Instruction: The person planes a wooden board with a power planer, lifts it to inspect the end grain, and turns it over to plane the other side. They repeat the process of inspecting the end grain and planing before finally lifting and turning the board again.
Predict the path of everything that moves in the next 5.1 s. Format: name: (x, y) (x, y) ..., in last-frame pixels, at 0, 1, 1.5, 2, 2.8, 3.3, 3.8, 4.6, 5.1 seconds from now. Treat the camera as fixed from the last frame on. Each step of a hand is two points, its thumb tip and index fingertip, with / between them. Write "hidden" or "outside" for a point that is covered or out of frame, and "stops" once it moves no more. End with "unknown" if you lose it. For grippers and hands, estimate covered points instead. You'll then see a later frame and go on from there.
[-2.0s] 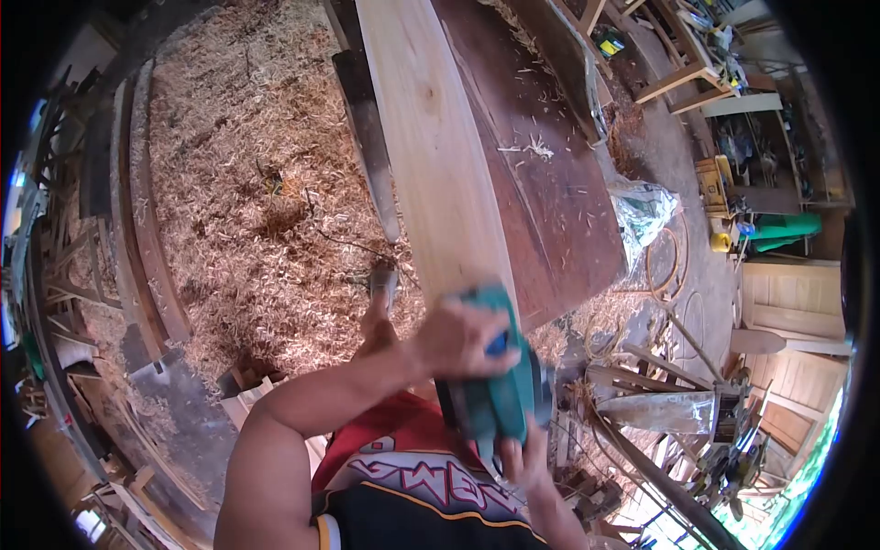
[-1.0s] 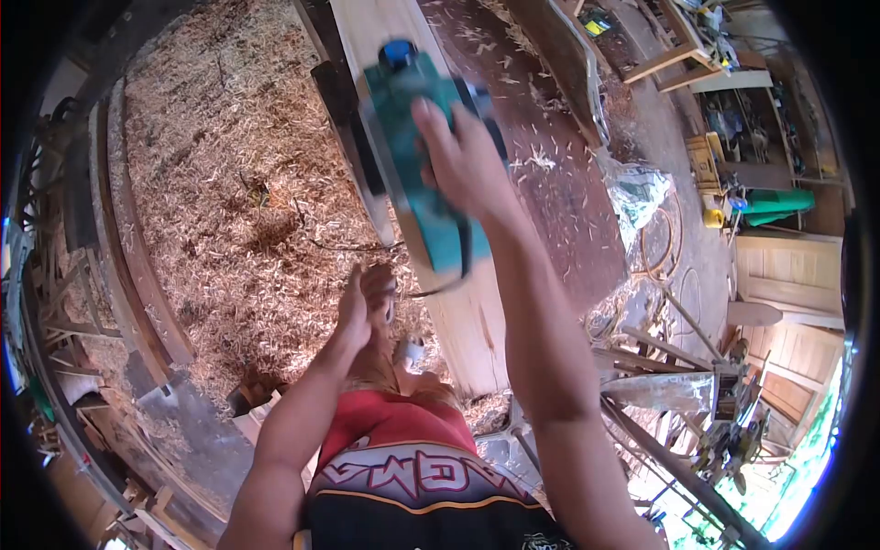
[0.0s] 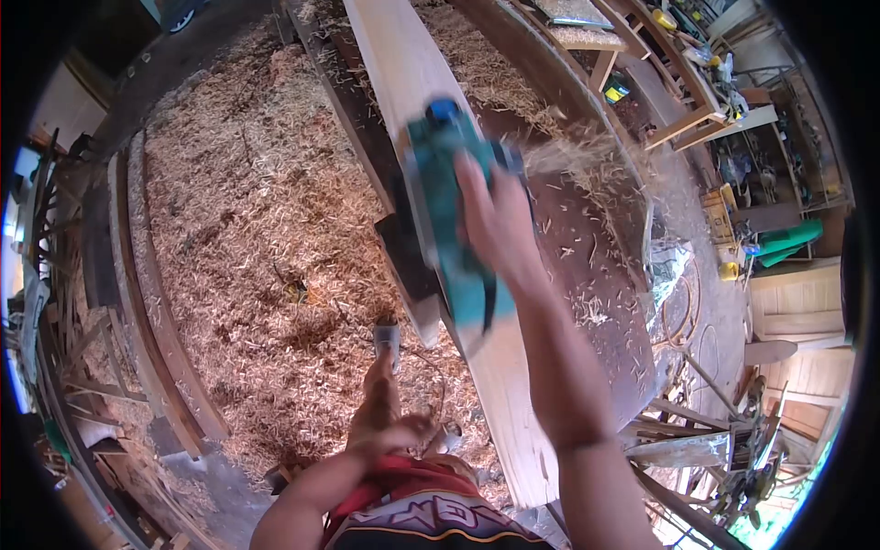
teal power planer: (457, 206) (442, 190) (403, 32) (546, 345) outside (402, 19) outside outside (411, 420)
left hand: (436, 428)/(431, 426) (369, 295)/(377, 303) (314, 228)/(323, 247) (401, 278)/(389, 287) (311, 137)/(313, 134) (403, 33)/(411, 35) outside outside (439, 91)/(459, 69)
right hand: (464, 165)/(465, 191) (463, 257)/(466, 259) (408, 4)/(411, 27) (553, 419)/(555, 407) outside (397, 62)/(407, 64) outside outside (354, 425)/(380, 433)

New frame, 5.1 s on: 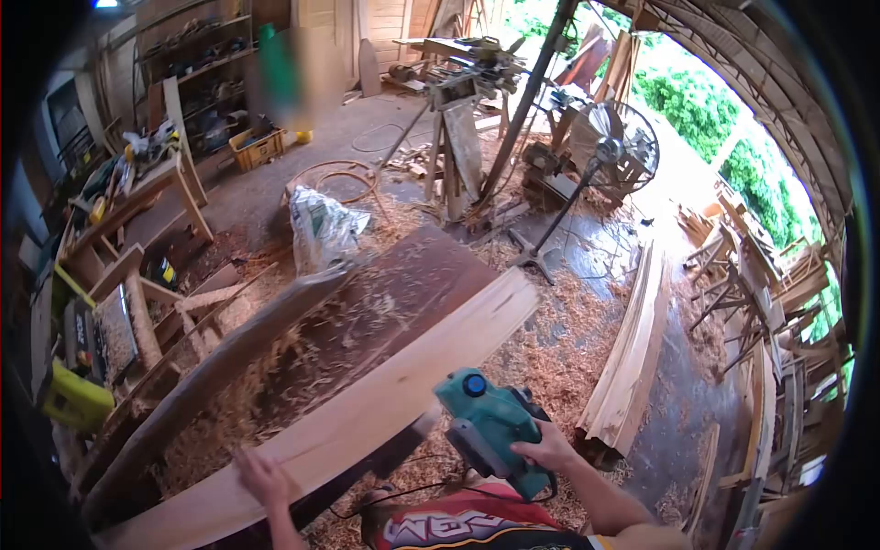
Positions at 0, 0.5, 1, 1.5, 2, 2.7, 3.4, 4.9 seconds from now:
teal power planer: (495, 429) (627, 371) (543, 231) (400, 286) (388, 290) stops
long wooden board: (337, 433) (337, 433) (337, 433) (337, 433) (355, 423) (634, 203) (638, 201) (626, 205)
left hand: (263, 466)/(238, 453) (384, 383)/(349, 375) (383, 381)/(345, 375) (400, 388)/(376, 409) (516, 320)/(507, 321) (687, 216)/(658, 209) (687, 212)/(661, 199) (679, 197)/(655, 193)
right hand: (510, 449)/(510, 434) (638, 372)/(636, 360) (568, 247)/(561, 234) (427, 264)/(411, 262) (446, 264)/(425, 244) (643, 180)/(623, 152) (640, 181)/(628, 150) (644, 178)/(619, 170)

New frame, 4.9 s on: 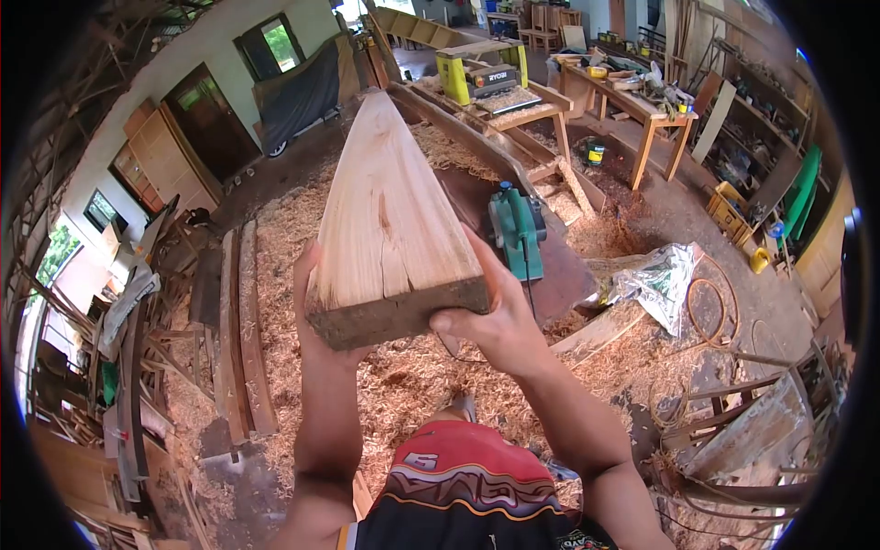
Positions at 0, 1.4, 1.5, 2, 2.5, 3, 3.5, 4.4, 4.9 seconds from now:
long wooden board: (385, 186) (502, 259) (512, 259) (501, 257) (513, 257) (505, 246) (568, 243) (751, 214) (783, 187)
left hand: (306, 245)/(358, 220) (459, 284)/(456, 287) (463, 251)/(449, 251) (470, 237)/(446, 230) (429, 210)/(425, 219) (426, 204)/(423, 211) (509, 209)/(505, 215) (750, 224)/(745, 235) (791, 200)/(789, 210)
right hand: (427, 323)/(452, 224) (590, 483)/(605, 463) (608, 501)/(624, 480) (523, 339)/(530, 324) (590, 414)/(598, 397) (601, 411)/(607, 388) (654, 371)/(655, 352) (760, 273)/(763, 260) (782, 258)/(787, 253)

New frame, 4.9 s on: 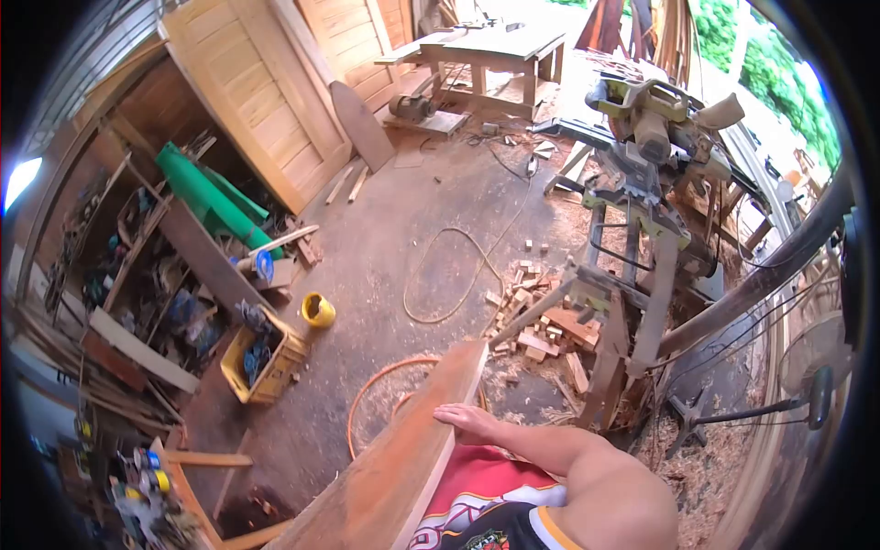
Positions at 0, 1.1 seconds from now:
long wooden board: (351, 522) (298, 96)
left hand: (319, 424)/(333, 411) (285, 57)/(297, 49)
right hand: (453, 430)/(436, 415) (402, 224)/(415, 215)

